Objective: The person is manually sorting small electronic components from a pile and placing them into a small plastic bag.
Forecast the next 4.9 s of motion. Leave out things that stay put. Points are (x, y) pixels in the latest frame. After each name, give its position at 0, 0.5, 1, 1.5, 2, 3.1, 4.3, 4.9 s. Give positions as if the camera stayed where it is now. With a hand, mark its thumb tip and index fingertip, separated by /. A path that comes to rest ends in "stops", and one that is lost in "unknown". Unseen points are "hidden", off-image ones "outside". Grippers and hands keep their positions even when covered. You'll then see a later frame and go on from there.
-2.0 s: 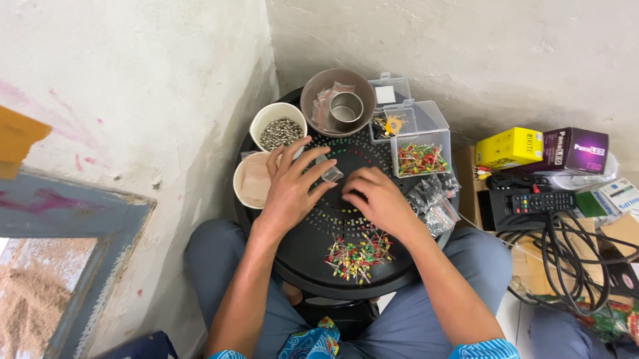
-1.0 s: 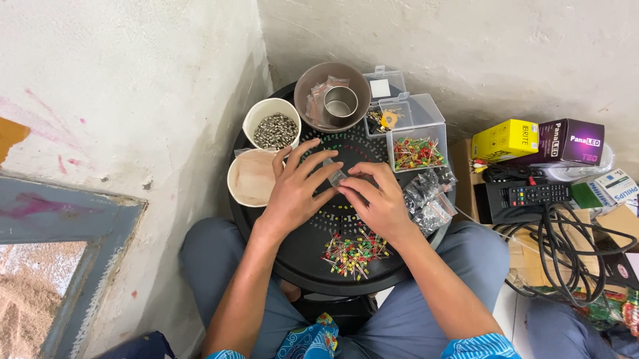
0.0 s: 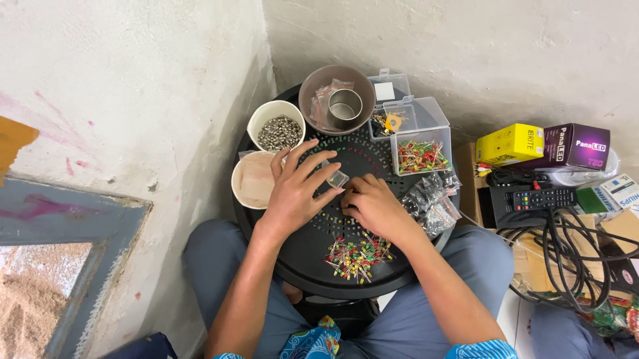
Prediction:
yellow LED: (345, 206) (365, 174) (347, 190) hidden hidden hidden hidden hidden
yellow LED: hidden hidden hidden hidden (353, 208) (353, 185) hidden hidden
left hand: (340, 170)/(335, 154) (343, 180)/(340, 160) (349, 189)/(347, 170) (345, 183)/(341, 164) (344, 183)/(341, 166) (348, 185)/(346, 169) (345, 189)/(346, 171) (348, 191)/(347, 173)
right hand: (346, 211)/(348, 207) (372, 173)/(372, 170) (352, 190)/(350, 185) (357, 200)/(359, 194) (354, 201)/(355, 198) (359, 184)/(360, 181) (362, 189)/(362, 184) (369, 178)/(368, 175)

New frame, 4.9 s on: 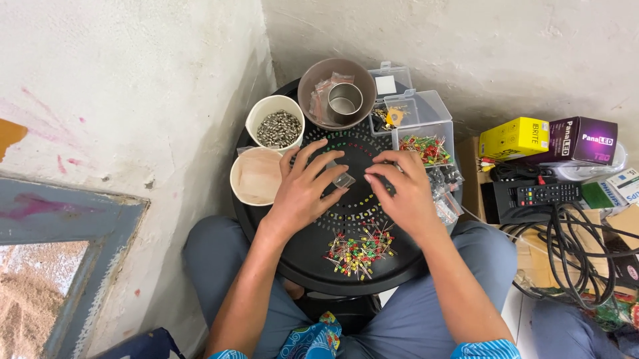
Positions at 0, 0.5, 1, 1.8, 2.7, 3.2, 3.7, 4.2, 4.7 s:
yellow LED: hidden (362, 203) (364, 184) (353, 185) hidden hidden hidden hidden hidden
right hand: (369, 174)/(368, 170) (365, 207)/(366, 198) (368, 185)/(368, 181) (359, 186)/(360, 176) (368, 186)/(367, 182) (361, 186)/(360, 183) (379, 192)/(379, 185) (374, 197)/(374, 192) (366, 188)/(365, 183)

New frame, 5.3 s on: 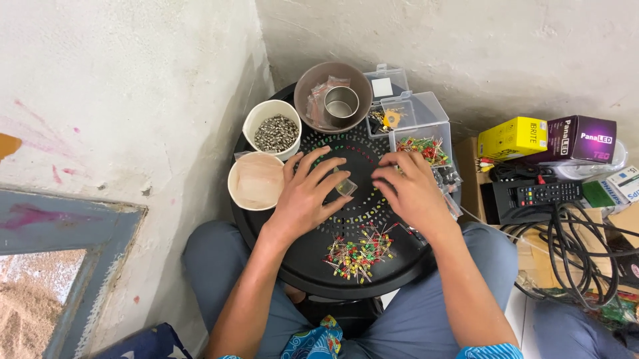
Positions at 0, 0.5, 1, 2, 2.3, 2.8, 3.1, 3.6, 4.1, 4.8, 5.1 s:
yellow LED: hidden hidden hidden hidden hidden (377, 188) (366, 179) (354, 194) hidden hidden hidden
left hand: (350, 195)/(348, 175) (351, 196)/(350, 176) (347, 193)/(348, 174) (351, 196)/(349, 175) (352, 196)/(349, 176) (351, 196)/(349, 175) (349, 191)/(346, 172) (352, 201)/(352, 180) (350, 197)/(351, 177) (343, 189)/(352, 164) (335, 178)/(348, 154)
right hand: (377, 181)/(376, 175) (373, 196)/(373, 191) (372, 184)/(370, 180) (382, 191)/(381, 187) (382, 193)/(380, 187) (379, 187)/(382, 185) (375, 179)/(374, 175) (360, 194)/(360, 191) (365, 187)/(363, 183) (364, 187)/(357, 174) (351, 206)/(347, 191)

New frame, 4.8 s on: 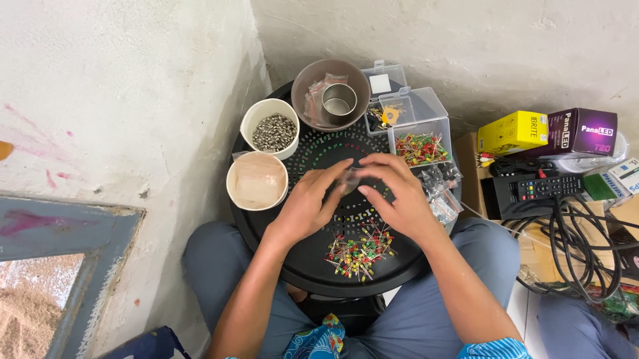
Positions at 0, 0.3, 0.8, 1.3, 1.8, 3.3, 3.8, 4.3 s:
small clear plastic bag: (348, 181) (342, 182) (352, 174) (353, 173) (349, 174) (345, 173) (337, 176) (335, 179)
left hand: (342, 187)/(351, 161) (334, 176)/(347, 152) (348, 189)/(350, 184) (349, 194)/(343, 192) (351, 196)/(344, 191) (351, 193)/(343, 193) (351, 190)/(342, 198) (351, 197)/(348, 193)
right hand: (363, 185)/(356, 172) (350, 204)/(346, 188) (355, 192)/(353, 188) (353, 191)/(356, 191) (355, 192)/(357, 189) (354, 190)/(355, 190) (353, 190)/(356, 183) (352, 190)/(358, 181)

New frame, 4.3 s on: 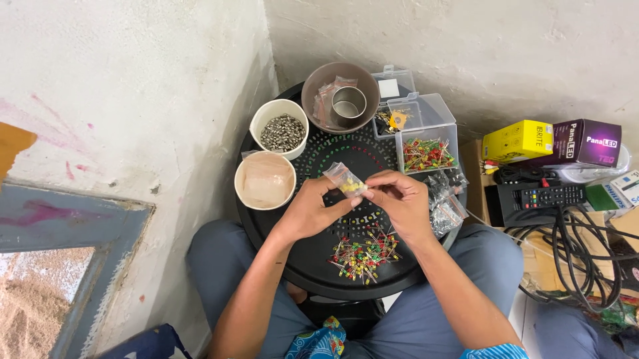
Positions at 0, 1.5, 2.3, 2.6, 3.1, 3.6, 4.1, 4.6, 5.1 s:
small clear plastic bag: (345, 182) (346, 180) (349, 178) (347, 178) (346, 179) (351, 187) (353, 178) (364, 193) (362, 200)
left hand: (362, 199)/(358, 195) (356, 193)/(359, 184) (358, 191)/(356, 174) (357, 189)/(353, 172) (352, 190)/(350, 178) (366, 194)/(362, 200) (362, 189)/(365, 179) (361, 201)/(363, 196) (357, 201)/(356, 203)
right hand: (361, 193)/(367, 184) (362, 196)/(366, 189) (361, 198)/(365, 190) (359, 196)/(363, 190) (361, 194)/(361, 189) (369, 194)/(370, 188) (368, 192)/(370, 188) (374, 184)/(371, 184) (373, 200)/(362, 200)

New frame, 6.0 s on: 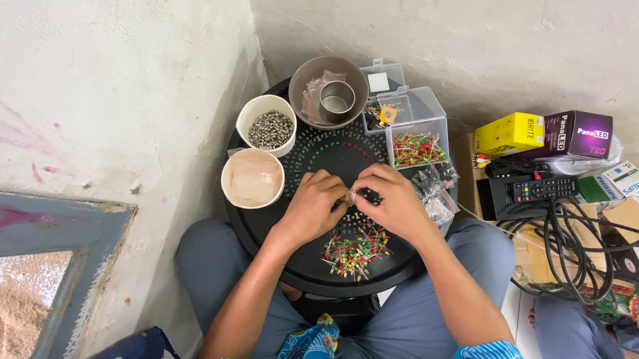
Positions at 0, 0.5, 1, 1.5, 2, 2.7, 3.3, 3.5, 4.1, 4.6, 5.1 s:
small clear plastic bag: (349, 197) (354, 187) (353, 188) (351, 188) (349, 185) (351, 187) stops
right hand: (356, 191)/(354, 190) (370, 183)/(368, 182) (372, 180)/(370, 180) (366, 184)/(362, 180) (367, 184)/(358, 180) (365, 189)/(359, 186) (369, 184)/(360, 184) (372, 183)/(366, 188) (369, 185)/(363, 188) (364, 185)/(363, 184) (362, 191)/(360, 183)

